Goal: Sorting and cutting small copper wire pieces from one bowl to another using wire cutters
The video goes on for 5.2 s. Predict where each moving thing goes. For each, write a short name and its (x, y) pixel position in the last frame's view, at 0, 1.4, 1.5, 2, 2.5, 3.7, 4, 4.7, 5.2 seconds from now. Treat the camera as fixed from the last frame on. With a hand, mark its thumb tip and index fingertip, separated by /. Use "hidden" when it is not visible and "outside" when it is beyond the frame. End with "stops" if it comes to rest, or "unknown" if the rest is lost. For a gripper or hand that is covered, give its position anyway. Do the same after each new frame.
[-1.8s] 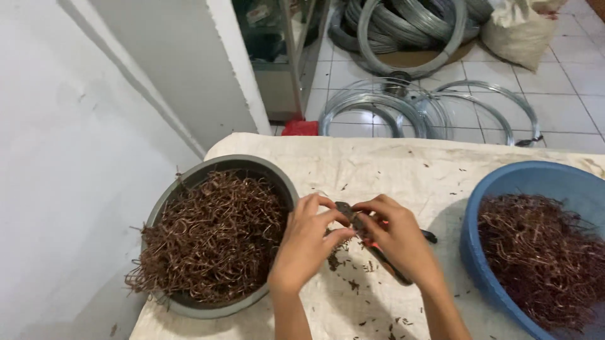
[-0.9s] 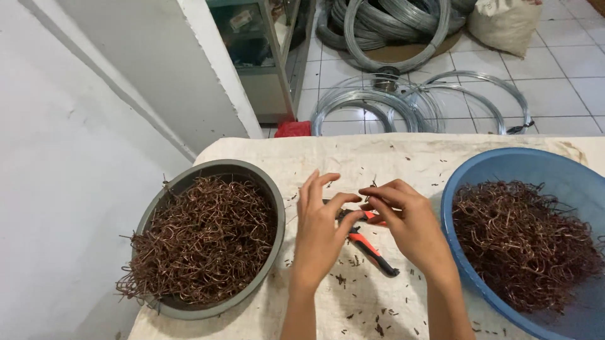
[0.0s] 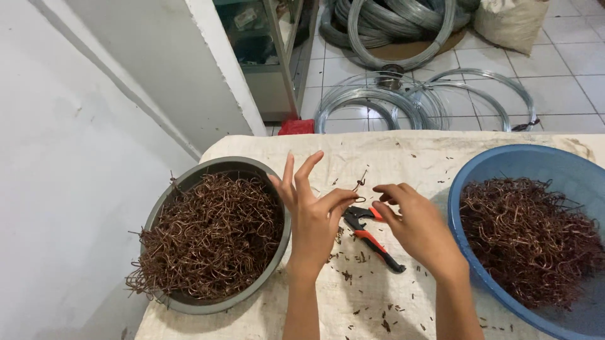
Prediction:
orange and black wire cutters: (366, 227) (368, 196) (372, 194) (372, 195) (380, 196) (373, 201) (373, 207) (370, 213) (365, 223)
small bent copper wire piece: (359, 188) (349, 192) (349, 191) (342, 190) (340, 185) (347, 188) (344, 191) (335, 191) (354, 197)
left hand: (356, 199)/(352, 198) (350, 202)/(346, 199) (348, 202)/(345, 199) (342, 199)/(338, 199) (339, 195)/(335, 195) (352, 199)/(348, 198) (349, 200)/(346, 201) (337, 201)/(333, 199) (353, 202)/(345, 199)
right hand: (377, 202)/(375, 188) (376, 221)/(375, 204) (383, 223)/(381, 214) (377, 233)/(376, 223) (376, 221)/(377, 200) (377, 226)/(381, 202) (379, 230)/(379, 212) (374, 237)/(399, 219) (360, 201)/(357, 195)

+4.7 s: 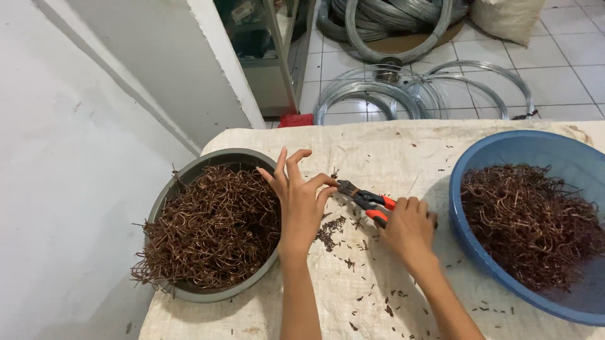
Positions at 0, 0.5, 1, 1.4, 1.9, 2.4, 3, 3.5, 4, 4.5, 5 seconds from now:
small bent copper wire piece: (336, 179) (354, 185) hidden hidden hidden hidden hidden hidden hidden hidden hidden
small bent copper wire piece: hidden hidden hidden hidden hidden hidden (256, 206) (264, 210) (332, 197) (371, 192) (377, 179)
left hand: (338, 189)/(333, 187) (353, 190)/(345, 187) (458, 232)/(460, 182) (348, 204)/(339, 177) (244, 225)/(243, 211) (237, 232)/(240, 219) (246, 222)/(248, 211) (261, 217)/(262, 216) (328, 190)/(323, 197) (369, 187)/(360, 197) (369, 189)/(370, 191)
right hand: (376, 226)/(400, 207) (360, 189)/(357, 183) (492, 207)/(516, 186) (370, 208)/(375, 187) (269, 207)/(261, 207) (270, 210)/(262, 212) (267, 200)/(262, 194) (272, 201)/(268, 194) (330, 207)/(331, 205) (373, 201)/(369, 190) (377, 178)/(376, 173)

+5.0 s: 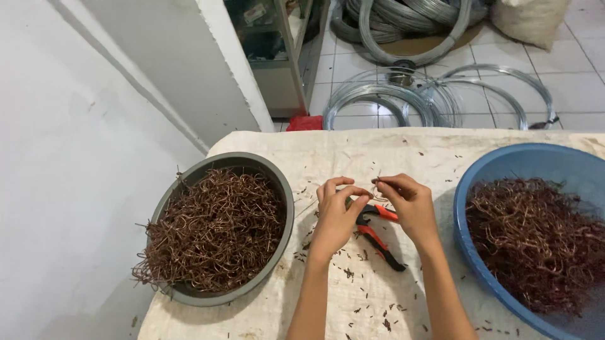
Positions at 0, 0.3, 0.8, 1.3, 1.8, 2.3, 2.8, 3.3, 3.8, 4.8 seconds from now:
orange and black wire cutters: (369, 220) (369, 220) (370, 218) (371, 203) (388, 193) (383, 196) (392, 191) (377, 196) (378, 196) (379, 201)
small bent copper wire piece: (375, 187) (372, 183) (361, 185) (362, 187) (345, 186) (346, 185) (345, 185) (337, 179) (341, 179) (340, 183)
left hand: (366, 197)/(368, 199) (369, 195)/(368, 197) (358, 194)/(355, 195) (357, 195)/(355, 197) (341, 194)/(338, 196) (342, 193)/(338, 194) (339, 195)/(337, 197) (334, 191)/(331, 193) (338, 187)/(338, 191) (338, 189)/(338, 195)
right hand: (376, 185)/(375, 180) (370, 185)/(370, 179) (374, 257)/(395, 210) (385, 224)/(383, 211) (390, 221)/(394, 224) (388, 225)/(391, 217) (387, 223)/(389, 228) (379, 218)/(390, 196) (378, 216)/(394, 192) (386, 222)/(391, 208)

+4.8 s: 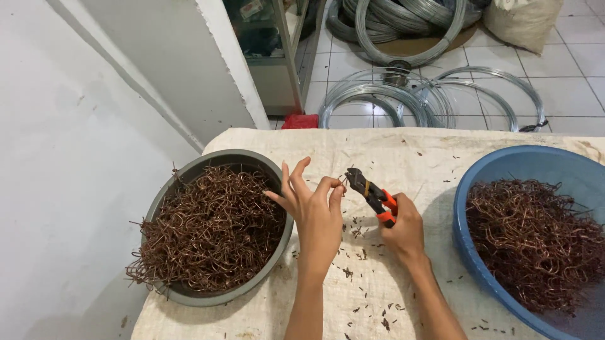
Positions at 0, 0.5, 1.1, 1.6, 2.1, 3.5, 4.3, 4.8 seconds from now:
orange and black wire cutters: (378, 199) (378, 191) (370, 215) stops
small bent copper wire piece: (344, 180) (329, 176) (345, 184) (395, 196) hidden hidden hidden hidden
left hand: (342, 186)/(342, 192) (326, 185)/(322, 187) (342, 190)/(335, 190) (390, 195)/(387, 195) (412, 220)/(414, 199) (239, 222)/(246, 210) (241, 225)/(247, 211) (251, 222)/(255, 221)
right hand: (385, 220)/(390, 207) (388, 218)/(401, 199) (355, 192)/(358, 168) (400, 201)/(400, 193) (478, 219)/(492, 191) (278, 218)/(261, 203) (258, 208)/(253, 208) (264, 209)/(264, 217)

